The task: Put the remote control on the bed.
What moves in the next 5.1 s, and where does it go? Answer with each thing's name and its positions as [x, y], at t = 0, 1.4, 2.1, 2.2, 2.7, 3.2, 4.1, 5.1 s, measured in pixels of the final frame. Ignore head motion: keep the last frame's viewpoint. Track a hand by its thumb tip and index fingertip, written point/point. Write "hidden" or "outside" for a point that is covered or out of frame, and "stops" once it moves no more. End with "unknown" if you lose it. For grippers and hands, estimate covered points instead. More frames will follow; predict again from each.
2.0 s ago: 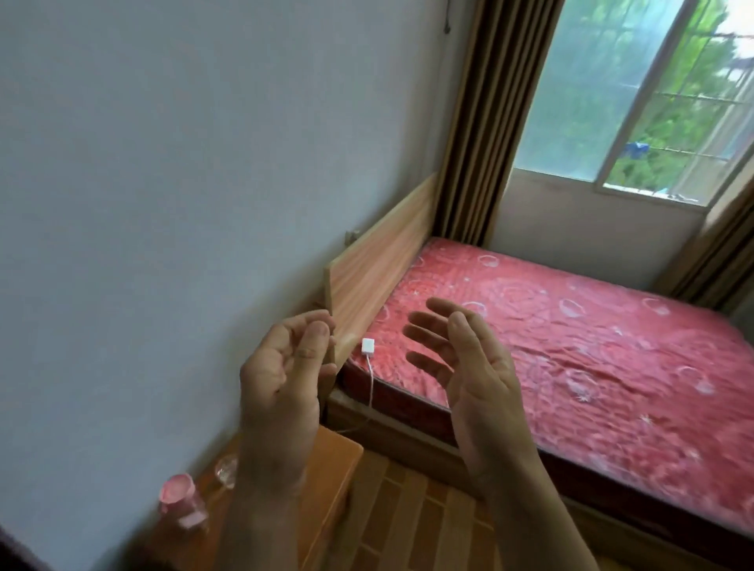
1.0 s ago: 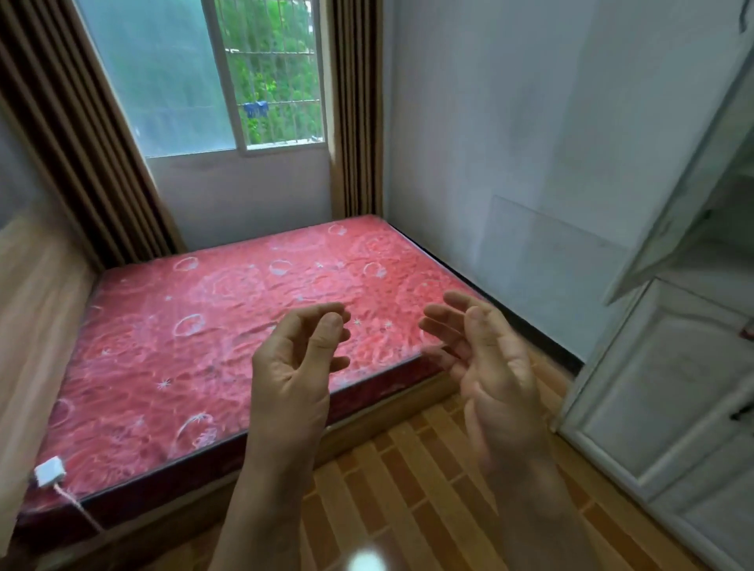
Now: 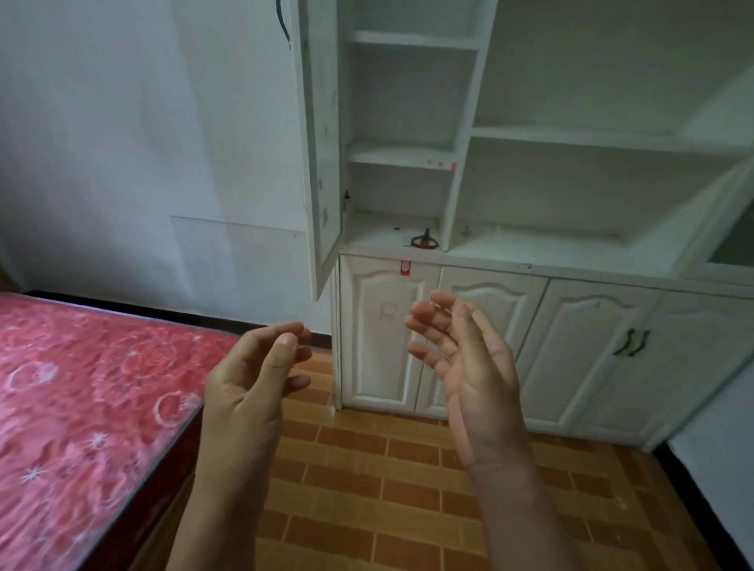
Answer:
white remote control: [403, 235] [403, 235] [403, 235] [403, 235] [403, 235] [403, 235] [400, 225] [385, 225]
left hand: [286, 337]/[309, 327] [392, 198]/[397, 198] [410, 193]/[416, 193] [409, 196]/[415, 195] [394, 217]/[398, 218] [397, 222]/[400, 226] [396, 222]/[395, 213] [394, 224]/[386, 210]
right hand: [457, 305]/[428, 297] [455, 195]/[444, 192] [435, 190]/[427, 190] [432, 192]/[425, 191] [418, 210]/[412, 211] [410, 219]/[407, 222] [404, 220]/[403, 212] [394, 221]/[385, 212]

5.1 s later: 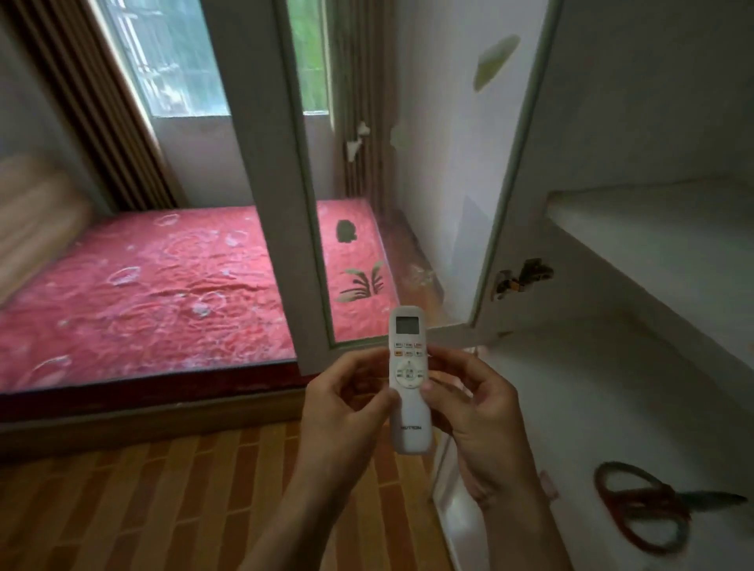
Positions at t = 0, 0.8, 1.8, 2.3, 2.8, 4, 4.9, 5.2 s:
white remote control: [409, 378] outside outside outside outside outside outside [18, 380]
left hand: [393, 395]/[396, 354] outside outside outside outside outside outside outside
right hand: [422, 388]/[423, 356] outside outside outside outside outside outside outside

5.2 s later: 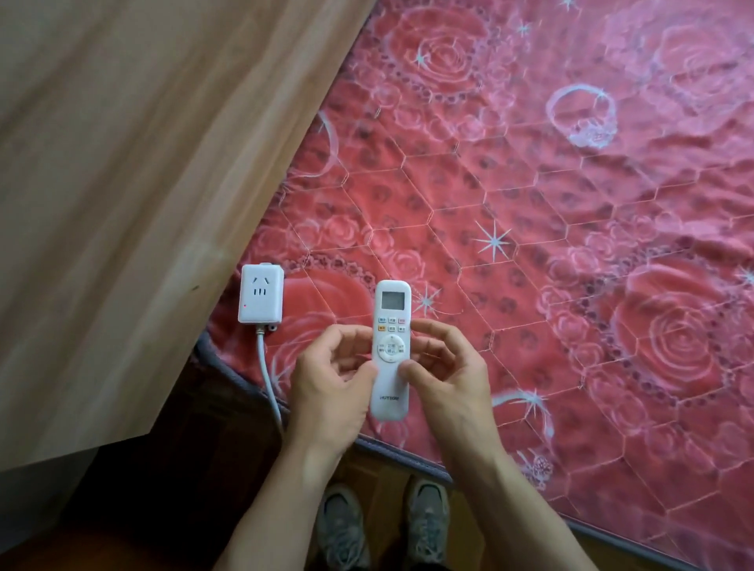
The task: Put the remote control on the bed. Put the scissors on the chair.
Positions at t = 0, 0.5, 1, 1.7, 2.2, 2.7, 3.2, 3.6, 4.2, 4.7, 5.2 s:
white remote control: [391, 350] [391, 350] [387, 346] [376, 324] [376, 324] [376, 324] hidden hidden hidden hidden hidden
left hand: [375, 366]/[379, 340] [376, 355]/[382, 333] [379, 340]/[385, 322] [478, 204]/[482, 176] unknown
right hand: [407, 373]/[405, 332] [405, 364]/[402, 335] [410, 359]/[397, 323] [562, 234]/[541, 214] unknown

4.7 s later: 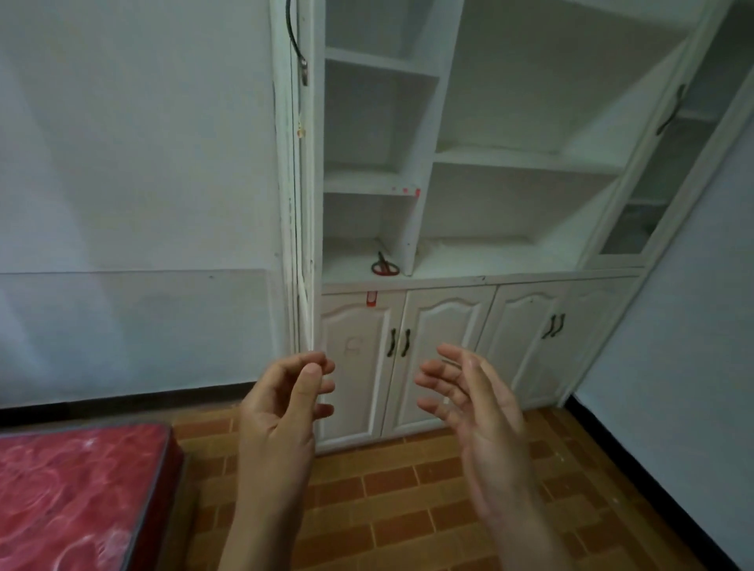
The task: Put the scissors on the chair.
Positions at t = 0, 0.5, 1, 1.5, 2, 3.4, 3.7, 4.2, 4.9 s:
red-handled scissors: [384, 265] [384, 265] [384, 265] [384, 265] [384, 265] [378, 266] [374, 263] [378, 263] [411, 242]
left hand: [309, 365]/[325, 356] [401, 306]/[410, 302] [436, 253]/[442, 252] [385, 223]/[390, 221] [375, 238]/[381, 237] [371, 265]/[373, 261] [366, 264]/[370, 256] [368, 262]/[371, 255] [416, 248]/[419, 236]
right hand: [467, 355]/[437, 350] [505, 289]/[484, 290] [523, 250]/[503, 249] [457, 227]/[446, 224] [414, 238]/[407, 237] [392, 251]/[390, 246] [393, 256]/[391, 248] [396, 256]/[393, 250] [434, 238]/[431, 228]

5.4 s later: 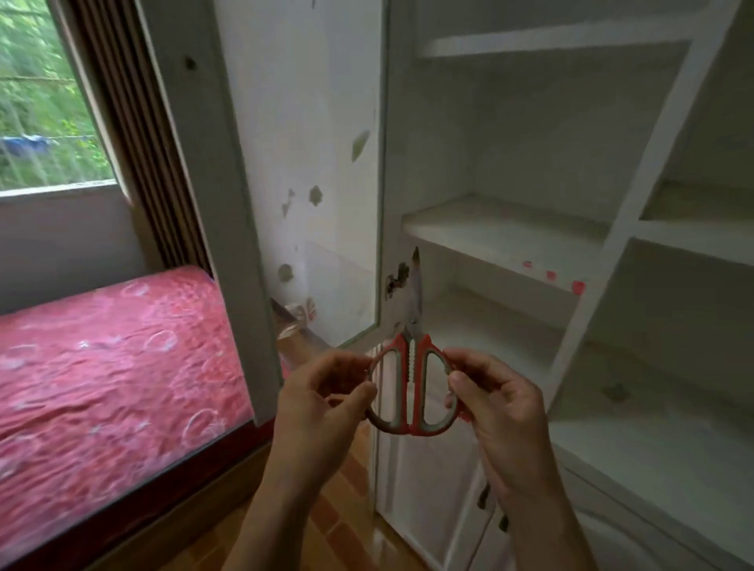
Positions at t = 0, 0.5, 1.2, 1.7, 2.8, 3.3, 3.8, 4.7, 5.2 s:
red-handled scissors: [412, 351] [195, 432] outside hidden hidden hidden hidden hidden hidden
left hand: [373, 384]/[380, 369] [125, 510]/[109, 496] outside unknown
right hand: [450, 377]/[445, 356] [249, 453]/[228, 435] outside unknown

